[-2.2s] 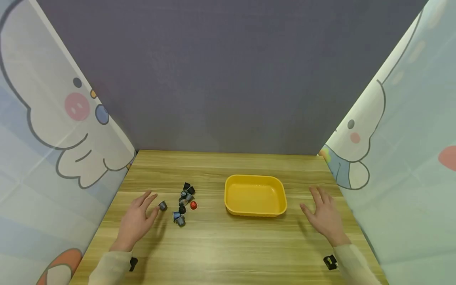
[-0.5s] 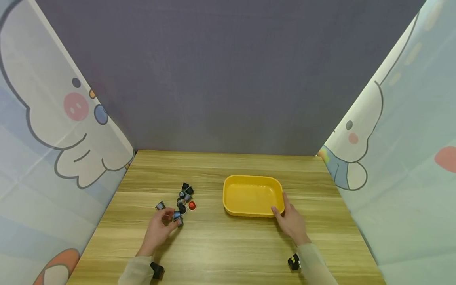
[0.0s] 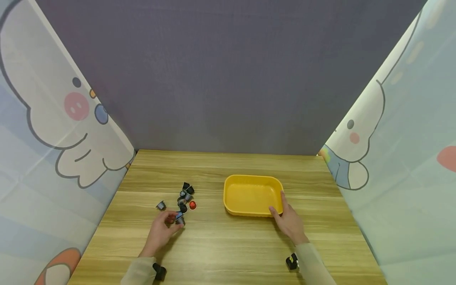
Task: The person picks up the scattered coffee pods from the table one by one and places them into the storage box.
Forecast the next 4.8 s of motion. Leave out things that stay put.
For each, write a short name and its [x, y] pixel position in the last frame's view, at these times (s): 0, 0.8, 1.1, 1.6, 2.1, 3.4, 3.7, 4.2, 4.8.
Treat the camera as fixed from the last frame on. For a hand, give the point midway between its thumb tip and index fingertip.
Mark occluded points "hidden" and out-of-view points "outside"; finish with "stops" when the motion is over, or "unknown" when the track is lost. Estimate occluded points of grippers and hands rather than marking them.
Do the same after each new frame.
gray coffee pod: [180, 221] [181, 222] [182, 223] [182, 221] [181, 221] [197, 200] [202, 195] [214, 186] [233, 181]
left hand: [177, 225] [180, 227] [180, 227] [179, 227] [179, 227] [194, 205] [201, 200] [212, 190] [232, 186]

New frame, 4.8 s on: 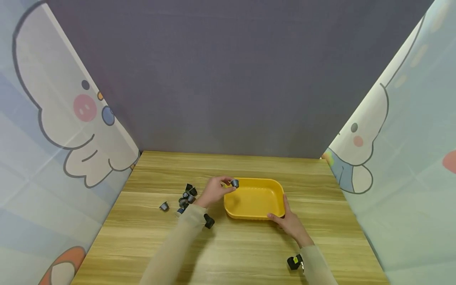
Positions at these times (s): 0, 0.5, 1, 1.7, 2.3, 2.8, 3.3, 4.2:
gray coffee pod: [235, 183] [251, 182] [260, 182] [264, 182] [265, 185] [266, 189] [266, 192] [265, 195]
left hand: [235, 187] [252, 187] [261, 188] [266, 186] [267, 190] [267, 193] [268, 192] [272, 188]

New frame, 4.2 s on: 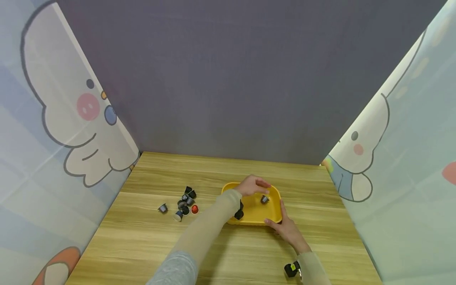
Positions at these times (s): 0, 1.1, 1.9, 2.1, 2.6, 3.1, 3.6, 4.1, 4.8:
left hand: [272, 192] [259, 186] [205, 194] [193, 197] [175, 207] [169, 214] [170, 221] [171, 222] [176, 220]

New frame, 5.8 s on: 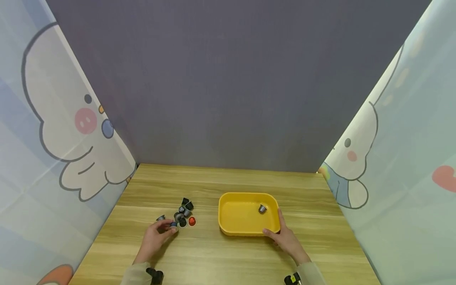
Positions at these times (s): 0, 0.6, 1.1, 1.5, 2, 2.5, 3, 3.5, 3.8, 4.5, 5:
blue-gray coffee pod: [174, 225] [173, 221] [176, 216] [183, 209] [187, 205] [192, 202] [199, 198] [207, 194] [212, 193] [225, 190] [238, 192]
left hand: [170, 231] [170, 226] [173, 220] [179, 215] [184, 211] [190, 207] [197, 203] [206, 199] [212, 197] [226, 194] [240, 196]

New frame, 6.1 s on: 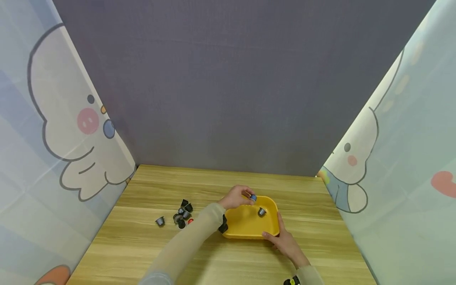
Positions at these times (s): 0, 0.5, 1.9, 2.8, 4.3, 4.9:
blue-gray coffee pod: [253, 198] [254, 200] [255, 210] stops
left hand: [255, 204] [255, 206] [256, 211] [260, 206] [222, 203] [200, 203]

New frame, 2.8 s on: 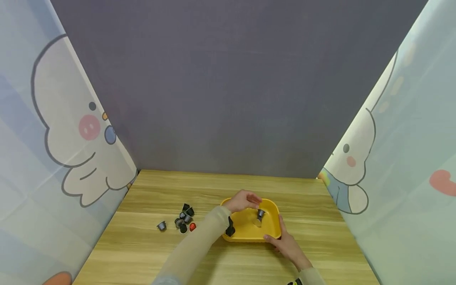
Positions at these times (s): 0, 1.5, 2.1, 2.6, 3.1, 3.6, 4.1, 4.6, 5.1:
left hand: [261, 208] [223, 206] [201, 207] [183, 211] [159, 220] [158, 226] [160, 230] stops

